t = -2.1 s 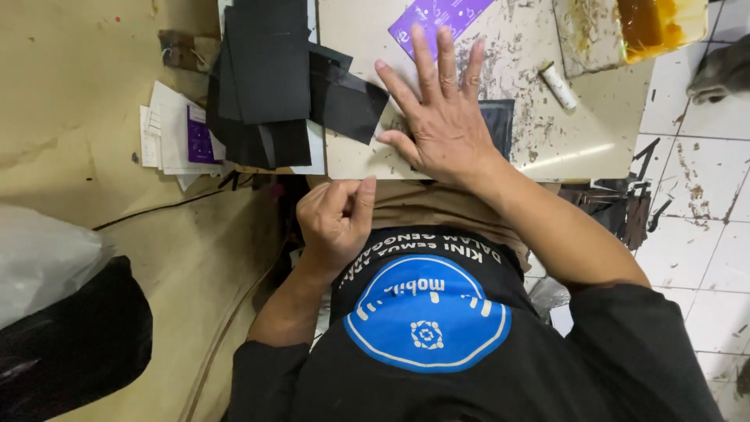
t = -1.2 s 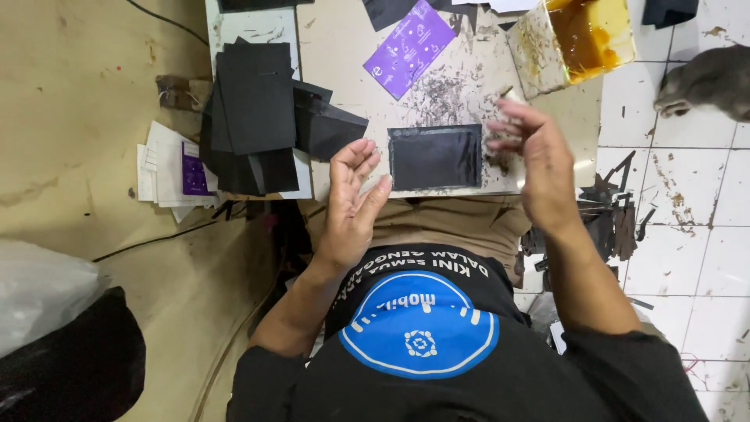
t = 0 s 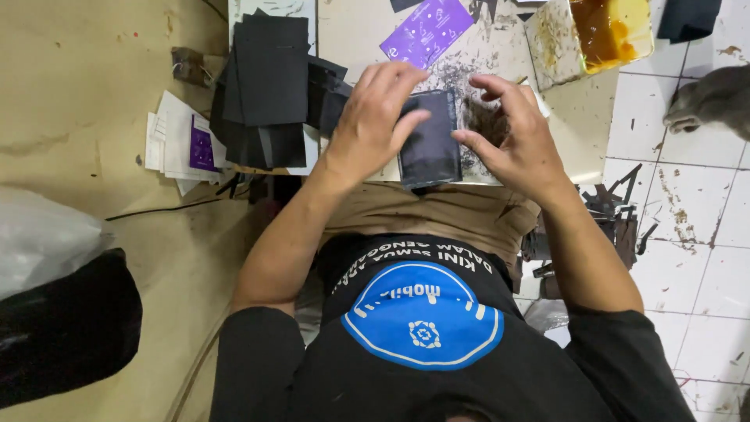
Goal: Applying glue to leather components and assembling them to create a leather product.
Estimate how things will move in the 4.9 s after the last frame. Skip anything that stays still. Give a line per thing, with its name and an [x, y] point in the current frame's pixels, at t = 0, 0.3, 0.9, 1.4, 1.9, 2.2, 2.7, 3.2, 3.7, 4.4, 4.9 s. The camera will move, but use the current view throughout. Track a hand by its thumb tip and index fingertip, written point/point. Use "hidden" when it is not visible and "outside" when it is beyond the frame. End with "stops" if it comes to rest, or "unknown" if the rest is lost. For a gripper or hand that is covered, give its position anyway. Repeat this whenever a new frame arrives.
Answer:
black leather piece with lining: [428, 140] [426, 137] [418, 140] [418, 140] [429, 141] [430, 144] [437, 144] [456, 125] [451, 119] [434, 130] [434, 124]
white glue applicator: [536, 97] [536, 97] [536, 97] [536, 97] [536, 97] [536, 97] [536, 103] [557, 113] outside [612, 2] [614, 20]
left hand: [428, 119]/[427, 80] [424, 173]/[415, 120] [378, 159]/[370, 117] [347, 137]/[346, 129] [423, 136]/[409, 95] [423, 140]/[404, 100] [432, 123]/[424, 96] [445, 100]/[441, 78] [435, 89]/[435, 64] [424, 98]/[416, 69] [425, 91]/[419, 74]
right hand: [455, 136]/[472, 81] [436, 165]/[446, 84] [423, 153]/[427, 77] [418, 108]/[387, 56] [516, 105]/[448, 4] [481, 63]/outside [526, 113]/[549, 98] [553, 120]/[559, 105] outside [617, 6]/outside [630, 18]/[613, 2]

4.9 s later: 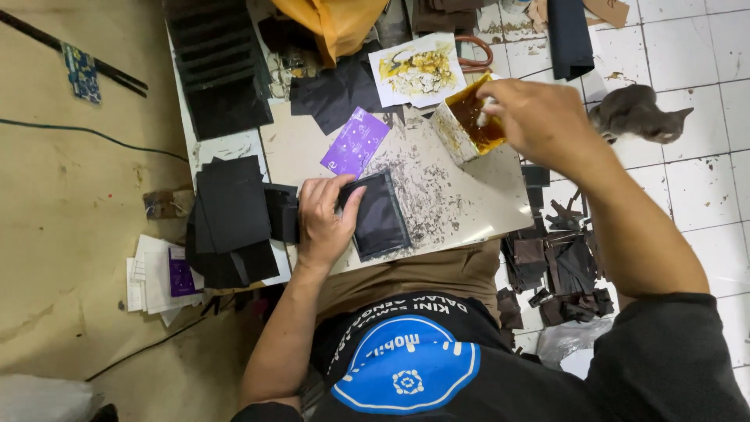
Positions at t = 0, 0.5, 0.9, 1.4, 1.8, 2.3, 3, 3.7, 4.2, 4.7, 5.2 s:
white glue applicator: [486, 113] [485, 97] [500, 106] [448, 186] [390, 162] [387, 167] [396, 196] [396, 180] [395, 187] [389, 178] [402, 204]
left hand: [363, 190]/[354, 179] [377, 203]/[356, 177] [377, 206]/[360, 179] stops
right hand: [496, 110]/[481, 101] [495, 99]/[481, 86] [506, 105]/[491, 94] [461, 182]/[450, 171] [392, 158]/[383, 150] [394, 163]/[383, 158] [402, 195]/[389, 192] [403, 180]/[387, 177] [402, 185]/[386, 182] [398, 174]/[383, 170] [409, 198]/[392, 194]

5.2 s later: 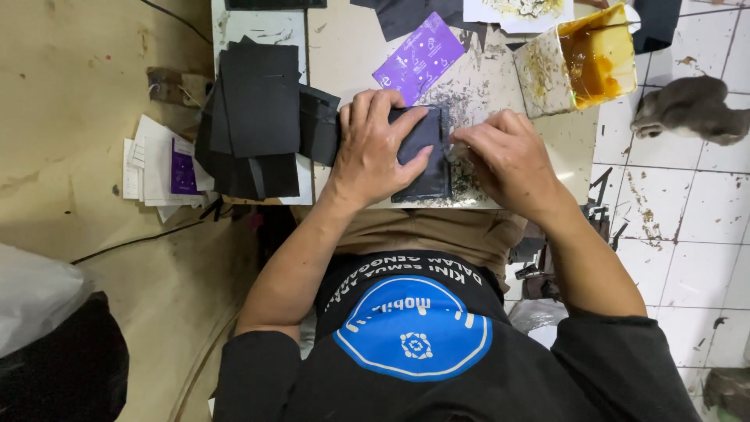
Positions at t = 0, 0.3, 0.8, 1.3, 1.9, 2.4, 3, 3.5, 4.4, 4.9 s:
white glue applicator: [458, 149] [451, 132] [504, 143] [604, 48] [609, 99] [471, 142] [456, 159] [455, 148] [457, 175] [470, 192]
left hand: [426, 150]/[421, 112] [426, 150]/[420, 112] [429, 152]/[423, 114] [430, 149]/[419, 95] [431, 152]/[419, 99] [431, 154]/[418, 103] stops
right hand: [468, 144]/[451, 134] [460, 133]/[446, 124] [523, 142]/[503, 129] [627, 52]/[609, 33] [620, 98]/[605, 85] [474, 143]/[470, 132] [466, 156]/[453, 151] [466, 146]/[458, 137] [465, 167]/[454, 162] [474, 191]/[466, 182]

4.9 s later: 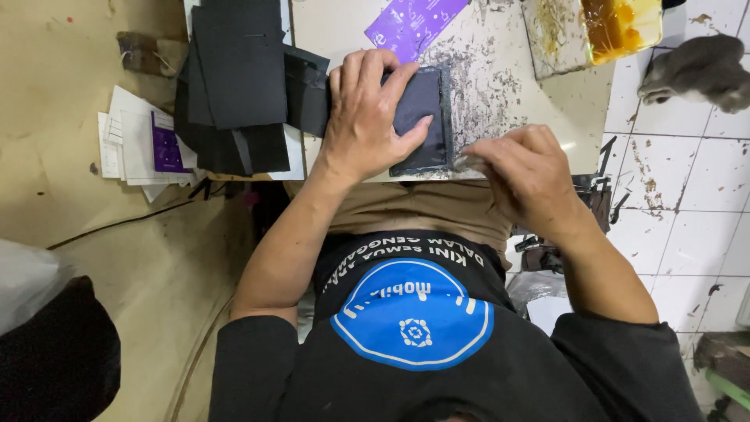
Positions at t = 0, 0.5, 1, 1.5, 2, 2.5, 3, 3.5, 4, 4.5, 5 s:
black leather piece with lining: [420, 121] [420, 121] [419, 122] [420, 124] [421, 126] [419, 125] [416, 124] [286, 14] outside outside outside
white glue applicator: [471, 162] [460, 170] [463, 168] [526, 128] [494, 107] [457, 81] [505, 57] [502, 75] stops
left hand: [428, 119]/[412, 69] [427, 119]/[412, 69] [427, 118]/[413, 66] [424, 122]/[424, 48] [426, 117]/[418, 67] [425, 114]/[416, 72] [423, 111]/[417, 43] [256, 8]/outside outside outside outside
right hand: [475, 160]/[466, 151] [468, 169]/[459, 155] [469, 166]/[459, 158] [526, 124]/[530, 109] [492, 107]/[488, 92] [457, 77]/[452, 68] [508, 64]/[511, 45] [506, 76]/[515, 66] stops

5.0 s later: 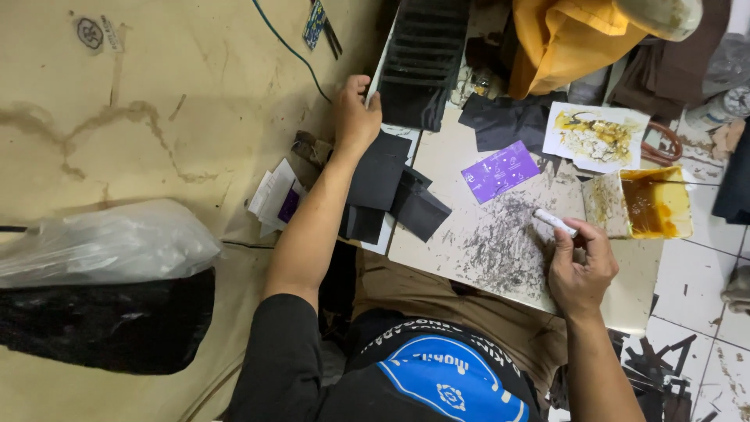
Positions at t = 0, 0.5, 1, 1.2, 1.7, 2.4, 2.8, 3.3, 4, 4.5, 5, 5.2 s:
white glue applicator: [554, 223] [556, 231] [556, 233] [558, 235] [602, 261] stops
black leather piece with slots: [379, 171] [379, 171] [376, 172] [376, 174] [442, 193] [442, 238] [450, 246] [462, 252] [463, 252] [480, 224] [474, 263] [448, 250]
left hand: [376, 93]/[368, 82] [331, 148]/[327, 140] [377, 188]/[343, 167] [376, 187]/[347, 169] [413, 189]/[405, 179] [435, 232]/[438, 212] [465, 245]/[475, 235] [470, 245]/[473, 244] [471, 241]/[469, 240] [468, 230]/[463, 221] [475, 280]/[470, 218] [457, 236]/[456, 227]
right hand: [560, 229]/[568, 222] [563, 236]/[572, 230] [563, 239]/[573, 233] [565, 243]/[575, 239] [599, 266]/[617, 264] [482, 236]/[481, 218] [482, 237]/[484, 220] [488, 245]/[494, 225] [485, 246]/[496, 223] [522, 232]/[537, 213] [488, 256]/[494, 220] [509, 212]/[518, 188]

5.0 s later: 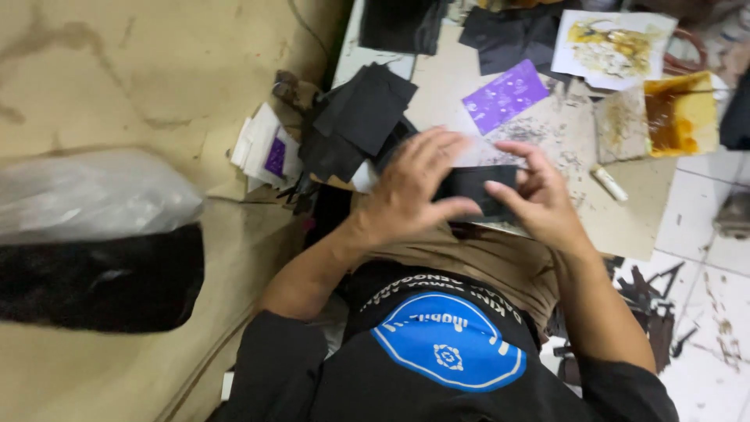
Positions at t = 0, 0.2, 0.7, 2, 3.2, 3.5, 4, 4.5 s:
black leather piece with slots: [475, 193] [446, 182] [440, 175] [450, 175] stops
purple plastic card: [505, 97] [505, 97] [498, 95] [518, 170] [523, 159] [522, 162] [523, 166] [515, 168]
left hand: [476, 211]/[471, 144] [456, 166]/[454, 157] [462, 164]/[451, 153] [469, 169]/[473, 157] [471, 155]/[478, 153] [470, 154]/[476, 152] [470, 153]/[476, 151] [468, 149]/[479, 147]
right hand: [490, 185]/[496, 146] [511, 136]/[522, 108] [476, 118]/[543, 57] [550, 171]/[557, 158] [556, 150]/[550, 136] [555, 150]/[549, 136] [553, 156]/[546, 144] [547, 158]/[542, 146]

